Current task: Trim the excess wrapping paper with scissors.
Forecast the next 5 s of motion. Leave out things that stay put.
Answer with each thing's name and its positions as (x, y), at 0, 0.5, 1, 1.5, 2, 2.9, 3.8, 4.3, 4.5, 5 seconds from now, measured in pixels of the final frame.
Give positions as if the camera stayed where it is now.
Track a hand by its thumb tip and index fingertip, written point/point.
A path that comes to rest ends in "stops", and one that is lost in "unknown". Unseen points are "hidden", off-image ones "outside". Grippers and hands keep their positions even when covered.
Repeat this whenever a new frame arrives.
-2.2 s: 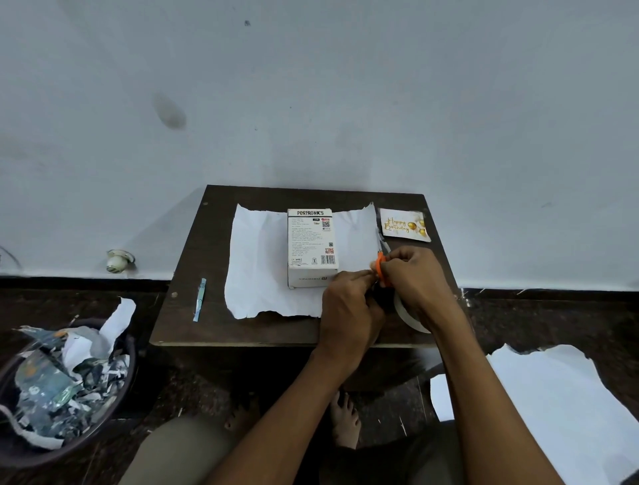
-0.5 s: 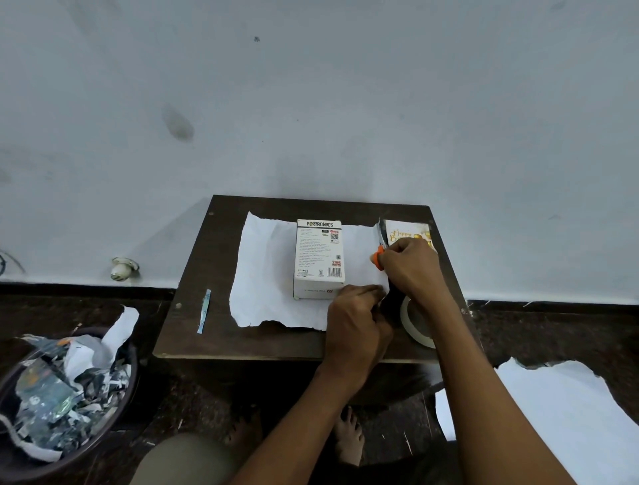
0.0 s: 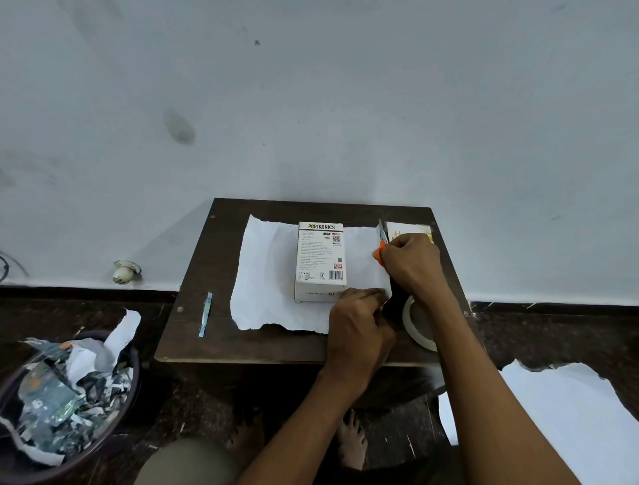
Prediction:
orange-handled scissors: (382, 243) (388, 238) (382, 235) (354, 242) (322, 265) (289, 266) (169, 279) (139, 300) (142, 303) (147, 285)
thin white paper strip: hidden hidden hidden hidden hidden (355, 260) (229, 233) (167, 297) (163, 303) (151, 322)
left hand: (376, 309)/(385, 291) (378, 309)/(385, 292) (390, 288)/(384, 264) (328, 255)/(330, 236) (317, 242)/(324, 249) (283, 249)/(293, 258) (173, 265)/(180, 260) (146, 284)/(155, 277) (150, 287)/(162, 280) (158, 264)/(165, 260)
right hand: (383, 250)/(389, 264) (386, 244)/(391, 258) (380, 245)/(379, 245) (351, 258)/(350, 257) (345, 273)/(341, 257) (374, 269)/(370, 257) (277, 266)/(281, 264) (203, 317)/(207, 310) (199, 317)/(204, 312) (215, 278)/(200, 284)

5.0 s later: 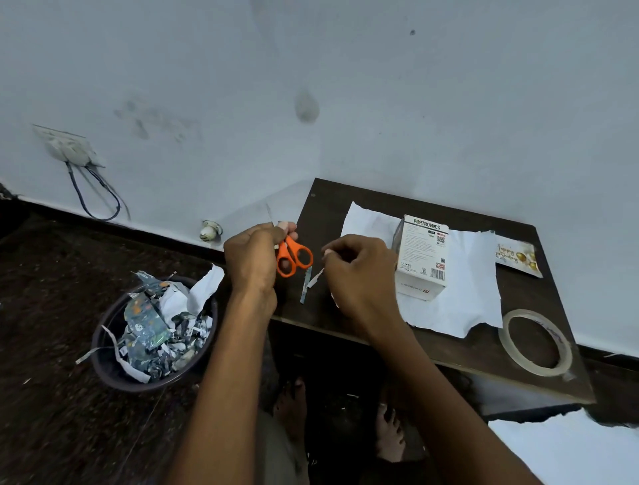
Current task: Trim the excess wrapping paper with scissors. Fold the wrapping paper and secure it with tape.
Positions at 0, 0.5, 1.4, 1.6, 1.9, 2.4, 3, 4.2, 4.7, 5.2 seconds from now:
orange-handled scissors: (287, 245) (380, 237) (520, 277) (518, 275) (521, 275) stops
blue patterned wrapping paper with white back: (421, 272) (421, 272) (421, 272) (421, 272) (421, 272) (418, 271) (417, 271) (441, 270) stops
white printed cardboard box: (421, 257) (421, 257) (421, 257) (421, 257) (421, 257) (421, 257) (423, 256) (428, 256) (433, 255) (436, 260)
thin white paper strip: (316, 278) (342, 277) (396, 275) stops
left hand: (284, 229)/(294, 227) (376, 222)/(371, 220) (404, 245)/(409, 241) (405, 245)/(410, 242) (399, 245)/(404, 241) (361, 253)/(351, 237) (363, 251)/(354, 239) (401, 265)/(409, 244) (420, 263)/(417, 253) (409, 275)/(417, 262)
right hand: (333, 252)/(319, 255) (387, 250)/(385, 244) (530, 285)/(527, 288) (530, 288)/(526, 287) (530, 281)/(524, 281) (428, 236)/(461, 223) (384, 269)/(436, 235) (413, 259)/(439, 232) (419, 255)/(441, 230) (480, 276)/(501, 253)

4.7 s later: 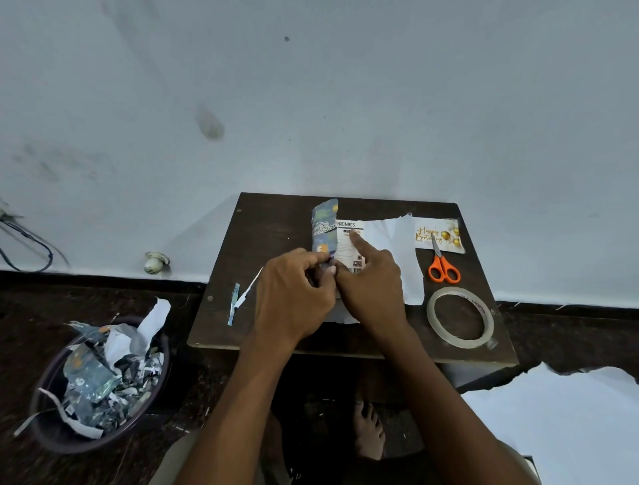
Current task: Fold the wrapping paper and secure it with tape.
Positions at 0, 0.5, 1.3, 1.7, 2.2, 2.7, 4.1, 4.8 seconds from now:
blue patterned wrapping paper with white back: (357, 266) (360, 267) (342, 261) (342, 261) (341, 259) (341, 259) (340, 262) (347, 266)
left hand: (331, 264)/(331, 253) (331, 275)/(334, 262) (341, 278)/(338, 248) (326, 270)/(336, 245) (328, 266)/(336, 246) (333, 266)/(323, 231) (339, 245)/(332, 243) (346, 249)/(336, 246)
right hand: (335, 255)/(356, 225) (398, 263)/(417, 237) (352, 250)/(359, 235) (355, 262)/(347, 244) (345, 265)/(338, 247) (345, 266)/(361, 230) (343, 265)/(351, 229) (360, 259)/(356, 246)

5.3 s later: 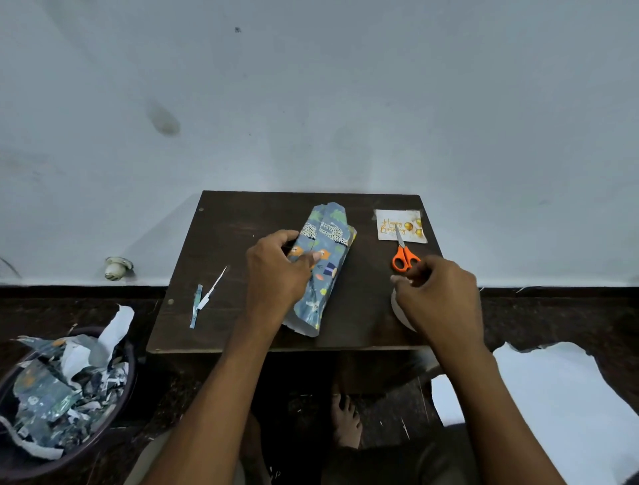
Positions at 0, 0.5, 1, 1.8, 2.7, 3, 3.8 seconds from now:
roll of clear tape: (420, 306) (420, 300) (383, 244) (397, 231) (343, 243) (345, 246) (346, 265)
left hand: (318, 251)/(299, 235) (318, 261)/(310, 234) (322, 274)/(324, 262) (310, 294)/(319, 259) (299, 248)/(313, 269) (299, 255)/(313, 274) (296, 242)/(305, 272)
right hand: (394, 277)/(405, 283) (393, 302)/(401, 307) (390, 242)/(383, 236) (440, 218)/(426, 252) (378, 229)/(375, 259) (381, 231)/(378, 263) (355, 253)/(344, 268)

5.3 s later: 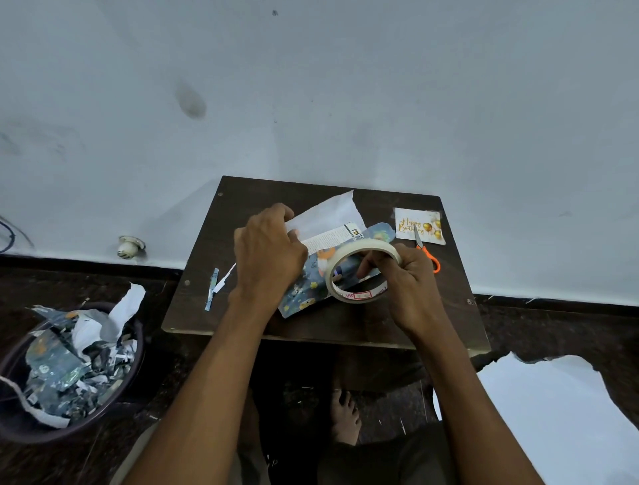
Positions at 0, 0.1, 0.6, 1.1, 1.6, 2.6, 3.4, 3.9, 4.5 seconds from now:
roll of clear tape: (363, 271) (362, 272) (357, 272) (374, 258) (357, 255) (343, 260) (349, 265) (356, 268) (355, 305)
left hand: (293, 231)/(290, 214) (286, 232)/(290, 220) (297, 248)/(317, 240) (314, 262)/(319, 255) (295, 261)/(314, 243) (309, 229)/(304, 250) (312, 230)/(306, 247) (306, 230)/(303, 249) (315, 232)/(310, 250)
right hand: (378, 250)/(360, 273) (376, 250)/(360, 274) (370, 253)/(358, 277) (386, 234)/(362, 267) (372, 243)/(351, 252) (363, 244)/(352, 242) (338, 241)/(333, 266) (364, 240)/(346, 274) (349, 282)/(325, 246)

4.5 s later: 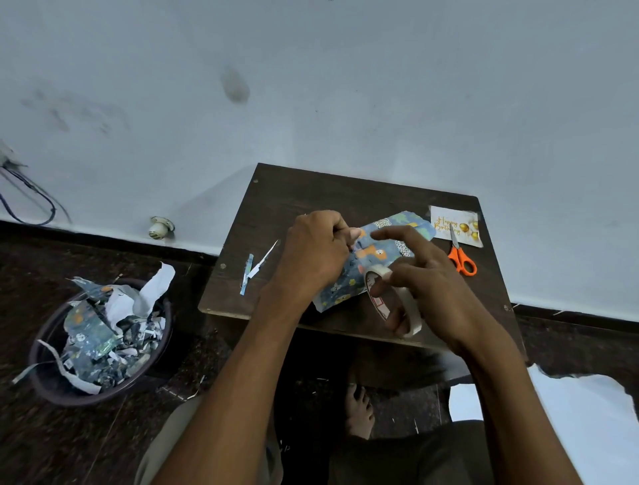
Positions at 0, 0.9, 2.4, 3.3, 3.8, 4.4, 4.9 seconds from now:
roll of clear tape: (392, 301) (385, 294) (405, 291) (369, 295) (373, 293) (373, 291) (382, 294)
left hand: (354, 225)/(348, 242) (355, 228)/(347, 245) (353, 225)/(347, 250) (367, 213)/(347, 249) (344, 248)/(350, 225) (335, 246)/(355, 239) (324, 241)/(351, 240)
right hand: (391, 277)/(368, 239) (374, 264)/(355, 248) (355, 258)/(381, 266) (364, 247)/(365, 248) (388, 240)/(389, 246) (372, 237)/(368, 248) (344, 245)/(347, 258)

